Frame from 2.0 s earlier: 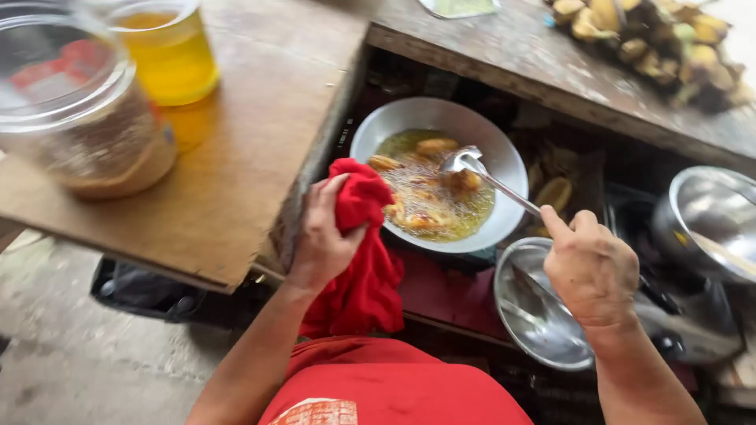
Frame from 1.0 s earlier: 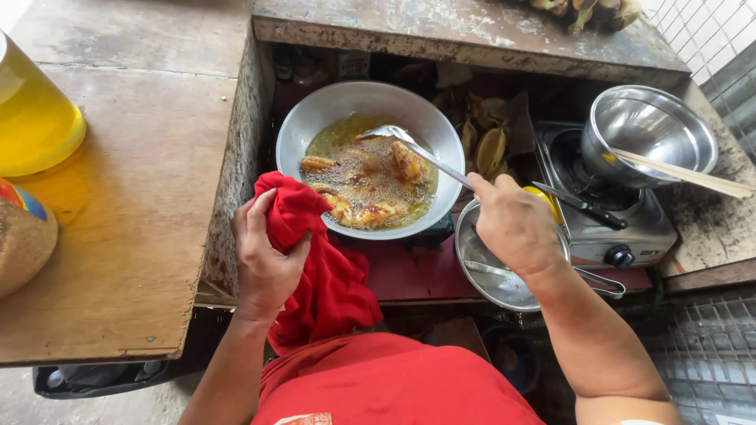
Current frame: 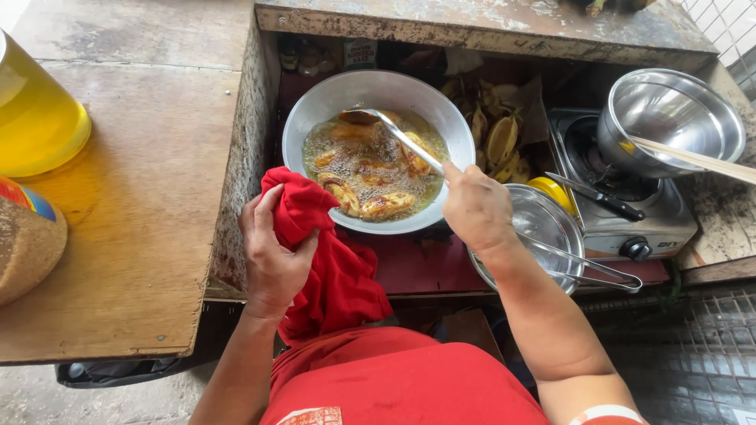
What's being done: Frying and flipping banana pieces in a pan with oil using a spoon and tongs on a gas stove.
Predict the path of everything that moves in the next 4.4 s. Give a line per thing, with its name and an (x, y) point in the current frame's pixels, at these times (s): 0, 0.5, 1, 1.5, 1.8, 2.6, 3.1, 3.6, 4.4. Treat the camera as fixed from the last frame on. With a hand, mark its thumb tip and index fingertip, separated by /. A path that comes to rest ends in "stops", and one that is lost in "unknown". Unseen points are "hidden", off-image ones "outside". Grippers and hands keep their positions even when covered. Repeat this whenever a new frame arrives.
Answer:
long metal spatula spoon: (413, 146) (425, 166) (428, 188) (425, 177) (433, 126) (438, 167) (424, 154) (514, 194) (454, 162)
fried banana piece: (352, 131) (358, 147) (374, 129) stops
right hand: (451, 179)/(444, 168) (472, 210)/(462, 197) (475, 233)/(466, 217) (464, 216)/(454, 200) (471, 165)/(465, 155) (484, 208)/(475, 191) (465, 195)/(458, 181) (570, 240)/(560, 215) (503, 204)/(489, 188)

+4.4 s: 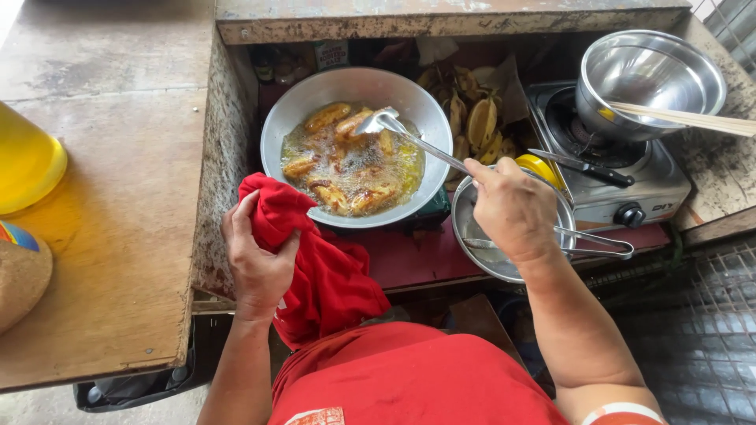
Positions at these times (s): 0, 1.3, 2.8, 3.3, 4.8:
long metal spatula spoon: (428, 148) (463, 156) (436, 139) (447, 174) (432, 151)
fried banana piece: (387, 142) (384, 143) (384, 143) (369, 161) (360, 136)
fried banana piece: hidden (429, 155) (405, 144) stops
right hand: (481, 182)/(466, 168) (525, 179)/(506, 169) (481, 168)/(471, 163) (511, 219)/(499, 203) (486, 201)/(477, 181)

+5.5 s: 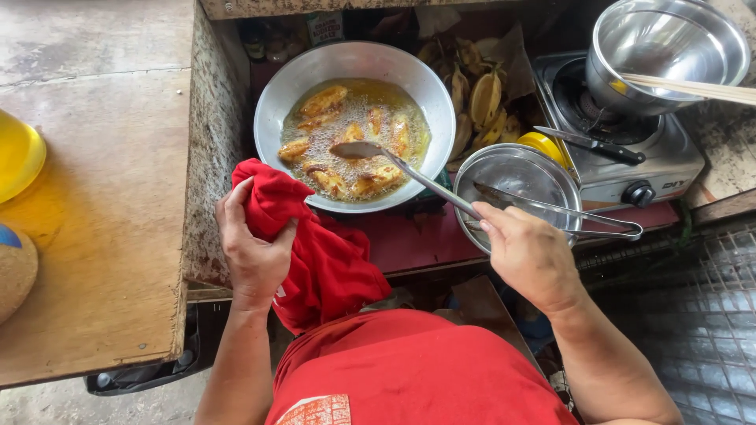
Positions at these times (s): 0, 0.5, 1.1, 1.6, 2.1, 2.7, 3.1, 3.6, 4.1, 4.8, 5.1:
long metal spatula spoon: (419, 178) (413, 151) (439, 193) (421, 162) (364, 157) (442, 128) (412, 130) (403, 141) (349, 123) (403, 139) (400, 144)
fried banana piece: (294, 149) (294, 149) (294, 149) (294, 149) (311, 139) (330, 128) (327, 125) (311, 153) stops
fried banana piece: (377, 179) (377, 179) (365, 176) (392, 159) stops
right hand: (485, 223)/(474, 208) (465, 194)/(457, 180) (512, 228)/(500, 206) (497, 188)/(474, 171) (444, 161)/(410, 152) (523, 149)/(496, 135) (481, 153)/(463, 147) (472, 161)/(451, 152) (419, 142)/(388, 133) (462, 166)/(446, 155) (457, 169)/(442, 160)

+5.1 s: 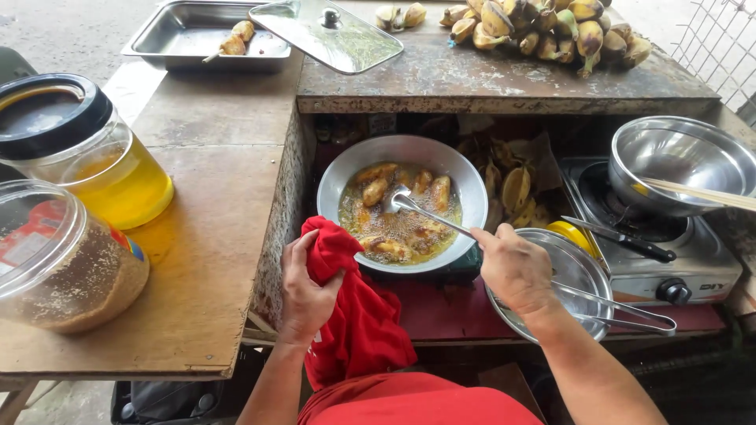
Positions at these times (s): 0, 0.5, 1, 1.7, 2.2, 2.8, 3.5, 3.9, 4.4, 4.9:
long metal spatula spoon: (437, 218) (435, 180) (409, 188) (445, 189) (413, 196) (508, 242) (462, 220) (471, 234) (453, 231) (435, 238)
right hand: (487, 245)/(473, 236) (491, 205)/(472, 198) (464, 206)/(442, 194) (493, 213)/(482, 204) (458, 216)/(444, 208) (572, 279)/(555, 257) (517, 251)/(501, 240) (529, 263)/(511, 250) (513, 249)/(494, 242) (470, 249)/(470, 250)

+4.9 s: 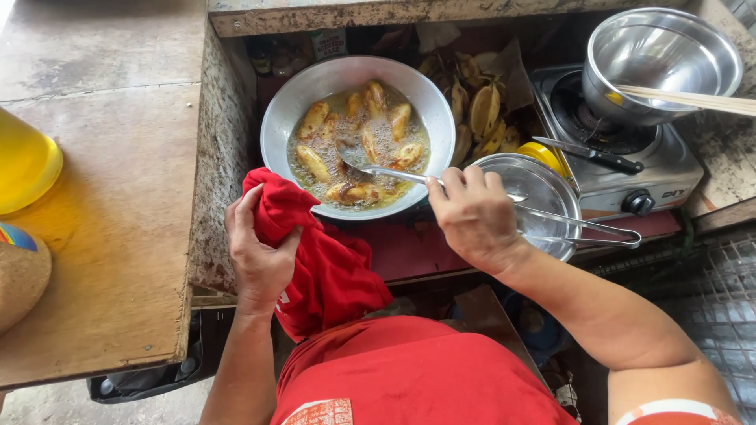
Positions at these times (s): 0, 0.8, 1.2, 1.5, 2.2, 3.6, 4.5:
red cloth: (315, 259) (312, 259) (305, 261) (305, 261) (306, 257) (110, 294) (171, 286)
long metal spatula spoon: (396, 175) (421, 150) (365, 167) (369, 152) (417, 173) (401, 161) (391, 157)
left hand: (303, 225)/(262, 184) (302, 225)/(257, 184) (290, 242)/(238, 203) (292, 236)/(237, 199) (297, 230)/(248, 191) outside (320, 288)/(296, 250)
right hand: (435, 184)/(435, 185) (486, 174)/(471, 161) (439, 182)/(412, 173) (445, 171)/(414, 157) (500, 201)/(465, 186) (477, 194)/(460, 175) (435, 237)/(428, 217)

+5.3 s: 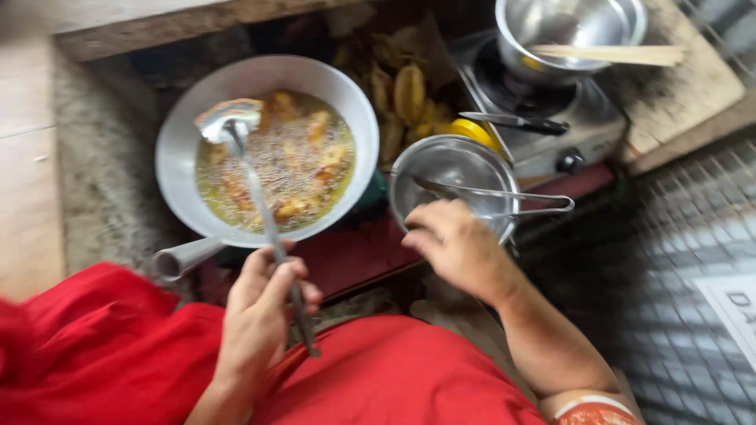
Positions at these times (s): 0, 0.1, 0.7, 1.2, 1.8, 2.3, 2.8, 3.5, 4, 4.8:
long metal spatula spoon: (260, 201) (260, 199) (284, 192) (280, 213) (281, 215) (287, 202) (276, 207) (293, 205) (290, 205) (282, 203)
metal tongs: (496, 198) (499, 204) (534, 173) (353, 141) (347, 124) (335, 118) (344, 124) (346, 117) (357, 122) (364, 126)
left hand: (293, 263)/(292, 245) (285, 263)/(288, 241) (291, 278)/(296, 253) (290, 279)/(297, 259) (286, 287)/(286, 260) (288, 287)/(284, 260) (279, 289)/(273, 263) (285, 286)/(277, 261) (283, 284)/(278, 258) (278, 283)/(275, 259)
right hand: (412, 240)/(413, 223) (466, 217)/(474, 197) (550, 202)/(565, 181) (403, 161)/(386, 130) (398, 135)/(365, 119) (394, 129)/(358, 114) (393, 123)/(359, 116) (375, 120)/(362, 121) (387, 127)/(373, 125) (406, 127)/(387, 124)

